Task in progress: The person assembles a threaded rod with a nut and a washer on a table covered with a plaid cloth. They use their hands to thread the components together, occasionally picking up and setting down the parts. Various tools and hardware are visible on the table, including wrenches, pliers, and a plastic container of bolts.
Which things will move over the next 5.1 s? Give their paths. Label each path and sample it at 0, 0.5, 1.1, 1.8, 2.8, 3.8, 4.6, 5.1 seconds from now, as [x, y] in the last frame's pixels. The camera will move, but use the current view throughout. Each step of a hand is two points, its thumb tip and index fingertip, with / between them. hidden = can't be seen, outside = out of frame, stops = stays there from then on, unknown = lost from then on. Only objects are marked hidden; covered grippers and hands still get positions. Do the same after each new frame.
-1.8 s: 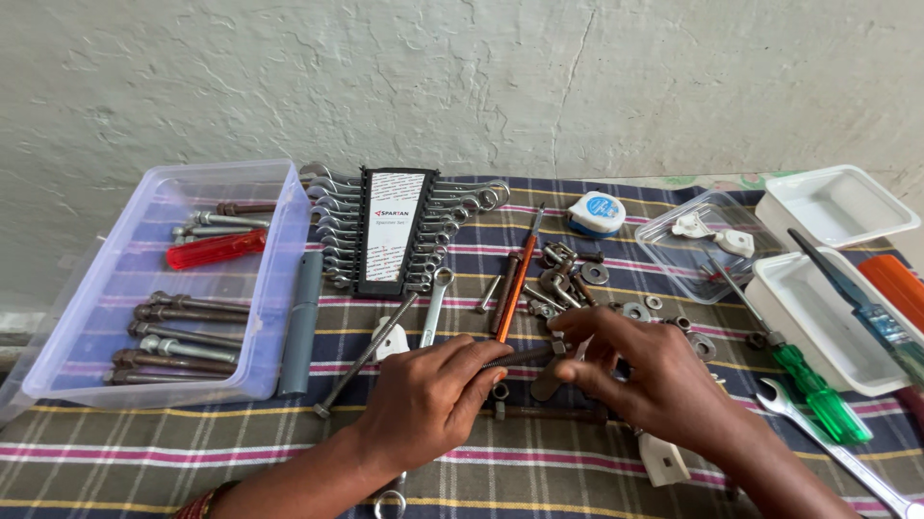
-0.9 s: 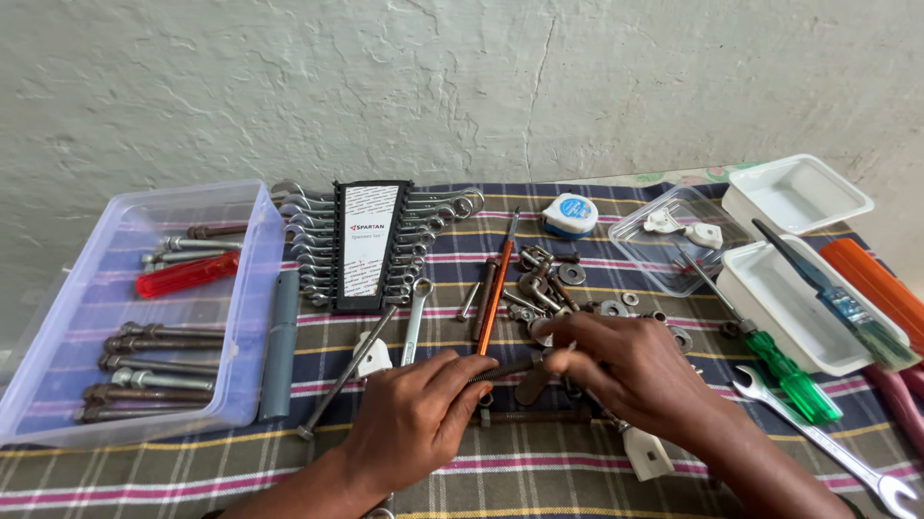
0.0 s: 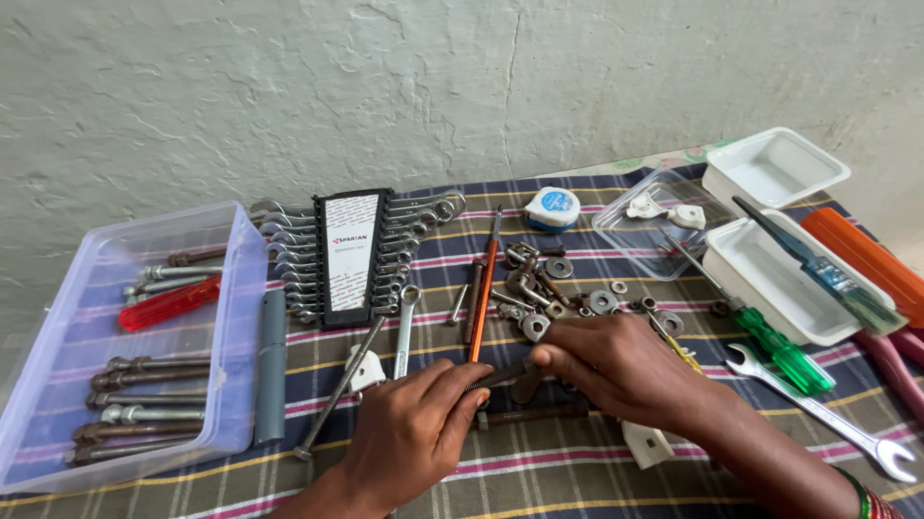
right hand: [538, 367]/[542, 353] [536, 396]/[534, 348] [533, 397]/[532, 352] [538, 386]/[538, 357] [528, 393]/[530, 363] [519, 428]/[524, 359] [516, 426]/[522, 358] [511, 427]/[517, 349]

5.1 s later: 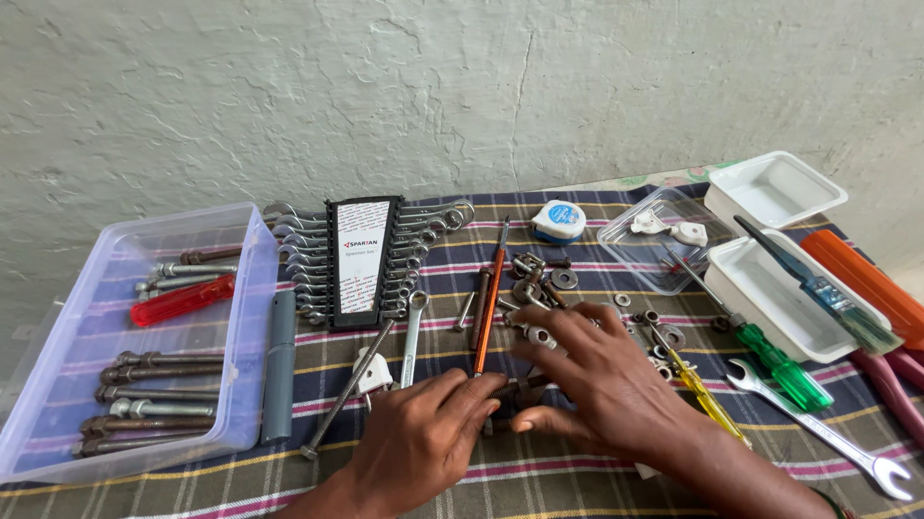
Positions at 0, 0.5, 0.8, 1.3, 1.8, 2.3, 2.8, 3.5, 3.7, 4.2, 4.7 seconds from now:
dark threaded bolt: [508, 388] [508, 387] [506, 387] [506, 387] [506, 387] [506, 388] [508, 389] [499, 390] stops
metal hex nut: [524, 385] [521, 384] [519, 385] [517, 385] [515, 385] [513, 385] [511, 388] [504, 389] stops
left hand: [490, 409]/[494, 377] [485, 408]/[490, 376] [491, 409]/[493, 377] [492, 410]/[494, 378] [493, 411]/[493, 382] [490, 406]/[489, 381] [491, 407]/[490, 384] [484, 408]/[482, 378] [492, 415]/[490, 369] [483, 413]/[485, 366] [481, 411]/[487, 356]
right hand: [514, 433]/[521, 357] [511, 440]/[522, 358] [506, 440]/[517, 362] [504, 446]/[515, 365] [505, 438]/[516, 366] [515, 424]/[515, 366] [517, 416]/[518, 351] [502, 427]/[510, 358] [516, 393]/[514, 351] [512, 412]/[507, 363] [508, 420]/[519, 383]

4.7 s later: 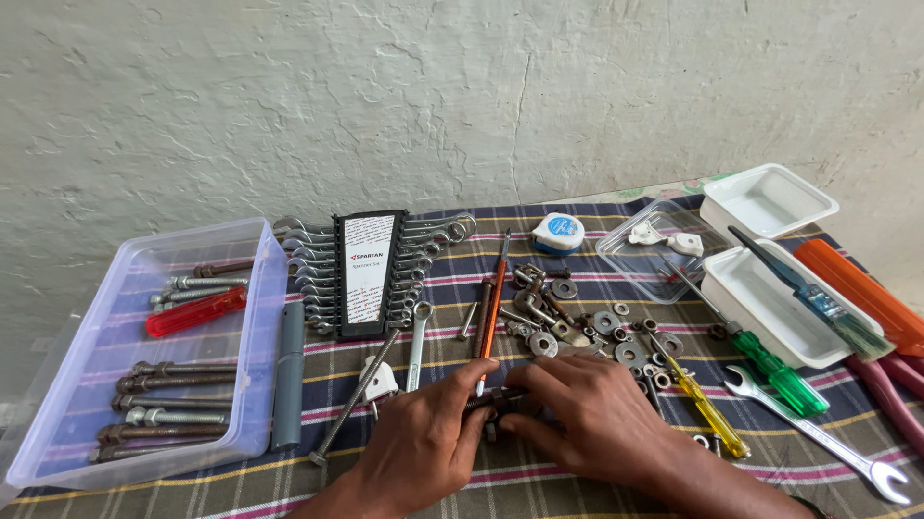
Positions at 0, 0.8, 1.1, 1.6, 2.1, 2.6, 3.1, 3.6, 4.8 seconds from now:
left hand: [484, 415]/[489, 361] [484, 421]/[490, 364] [474, 417]/[483, 354] [478, 424]/[492, 364] [486, 429]/[496, 369] [477, 424]/[493, 361] [484, 426]/[498, 368] [478, 427]/[490, 370] [498, 418]/[490, 391]
right hand: [510, 422]/[520, 387] [511, 399]/[515, 366] [504, 430]/[512, 383] [508, 409]/[524, 372] [514, 396]/[520, 368] [511, 431]/[518, 375] [512, 411]/[518, 369] [507, 428]/[508, 366] [524, 414]/[529, 347]

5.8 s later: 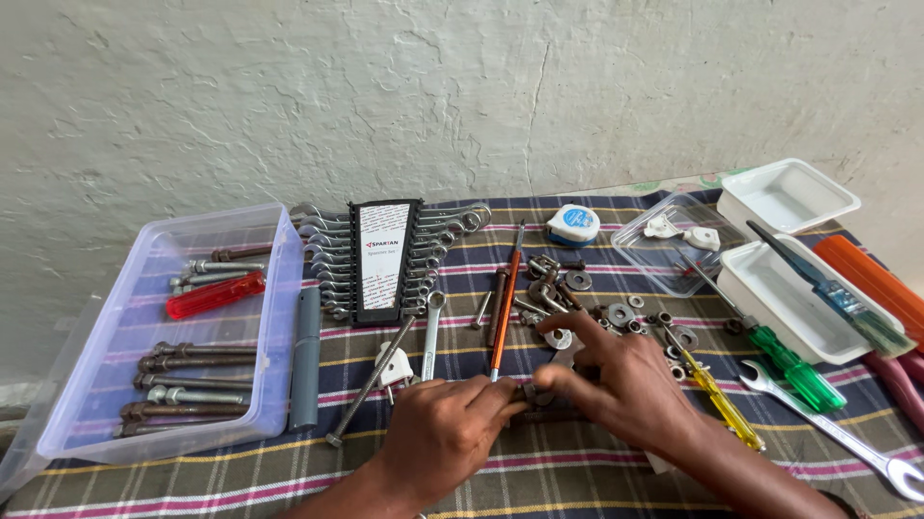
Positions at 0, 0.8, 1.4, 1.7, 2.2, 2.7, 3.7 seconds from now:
metal hex nut: [530, 391] [536, 382] [535, 373] [538, 374] [544, 390] [537, 400] [531, 393]
left hand: [517, 410]/[509, 389] [518, 406]/[502, 376] [511, 390]/[485, 386] [514, 396]/[492, 387] [519, 408]/[502, 402] [520, 412]/[499, 409] [519, 407]/[499, 399]
right hand: [538, 375]/[544, 322] [549, 367]/[555, 330] [542, 391]/[546, 350] [542, 392]/[548, 348] [556, 370]/[549, 326] [549, 393]/[548, 338] [544, 411]/[543, 333]

